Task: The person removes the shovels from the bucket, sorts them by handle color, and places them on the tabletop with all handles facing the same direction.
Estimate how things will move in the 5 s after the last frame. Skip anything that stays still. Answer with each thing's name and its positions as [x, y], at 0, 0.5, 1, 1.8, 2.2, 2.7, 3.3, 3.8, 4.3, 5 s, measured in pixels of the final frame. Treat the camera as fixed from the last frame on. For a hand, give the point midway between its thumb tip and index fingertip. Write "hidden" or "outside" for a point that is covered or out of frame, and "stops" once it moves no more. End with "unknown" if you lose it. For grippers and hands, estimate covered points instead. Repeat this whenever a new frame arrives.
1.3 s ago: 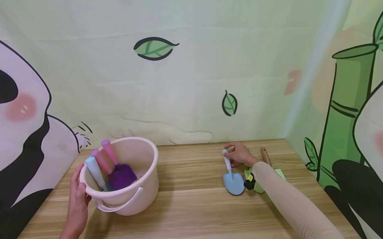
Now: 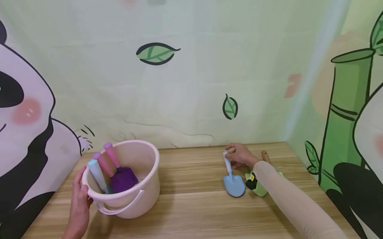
right hand: [221, 150] [222, 145] [219, 144] [214, 140] [210, 138] [205, 135] [203, 133] [199, 130] [194, 128] [183, 126]

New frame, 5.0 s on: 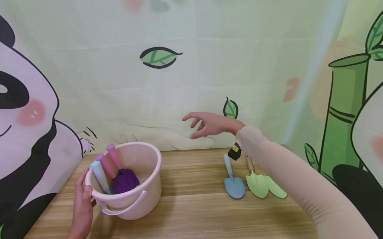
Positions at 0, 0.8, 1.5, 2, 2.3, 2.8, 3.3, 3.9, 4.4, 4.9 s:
right hand: [185, 128] [170, 128] [158, 129] [146, 135] [137, 139] [123, 147] [111, 156] [100, 164] [98, 168] [99, 169]

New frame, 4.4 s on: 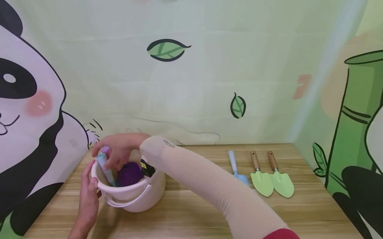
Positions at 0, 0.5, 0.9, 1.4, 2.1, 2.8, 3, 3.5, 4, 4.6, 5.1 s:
light blue shovel with rounded blade: [111, 180] [111, 180] [112, 180] [112, 182] [111, 180] [112, 177] [112, 176] [119, 167] [125, 159] [130, 148] [134, 140]
right hand: [105, 161] [105, 162] [109, 162] [108, 163] [112, 160] [112, 156] [112, 156] [118, 146] [121, 134] [126, 122] [132, 113]

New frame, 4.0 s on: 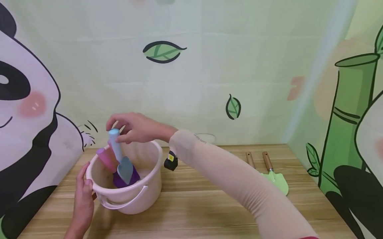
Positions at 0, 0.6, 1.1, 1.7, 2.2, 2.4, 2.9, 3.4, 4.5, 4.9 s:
light blue shovel with rounded blade: [121, 160] [126, 149] [130, 141] [145, 135] [158, 130] [163, 131] [174, 134] [183, 138] [201, 154] [204, 158]
right hand: [116, 135] [122, 123] [127, 114] [140, 104] [154, 98] [159, 99] [170, 103] [179, 107] [195, 123] [199, 128]

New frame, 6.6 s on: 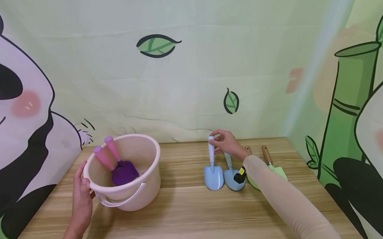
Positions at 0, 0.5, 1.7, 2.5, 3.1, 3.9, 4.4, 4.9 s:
right hand: [205, 137] [206, 140] [205, 143] [205, 145] [205, 146] [206, 145] [206, 141] [203, 136]

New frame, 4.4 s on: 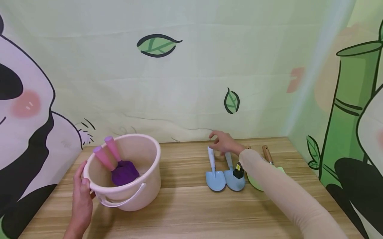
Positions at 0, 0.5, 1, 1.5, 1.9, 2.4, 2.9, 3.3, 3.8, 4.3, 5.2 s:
right hand: [206, 140] [203, 135] [197, 129] [189, 124] [181, 121] [168, 118] [157, 117] [145, 118] [132, 121] [121, 126] [109, 138]

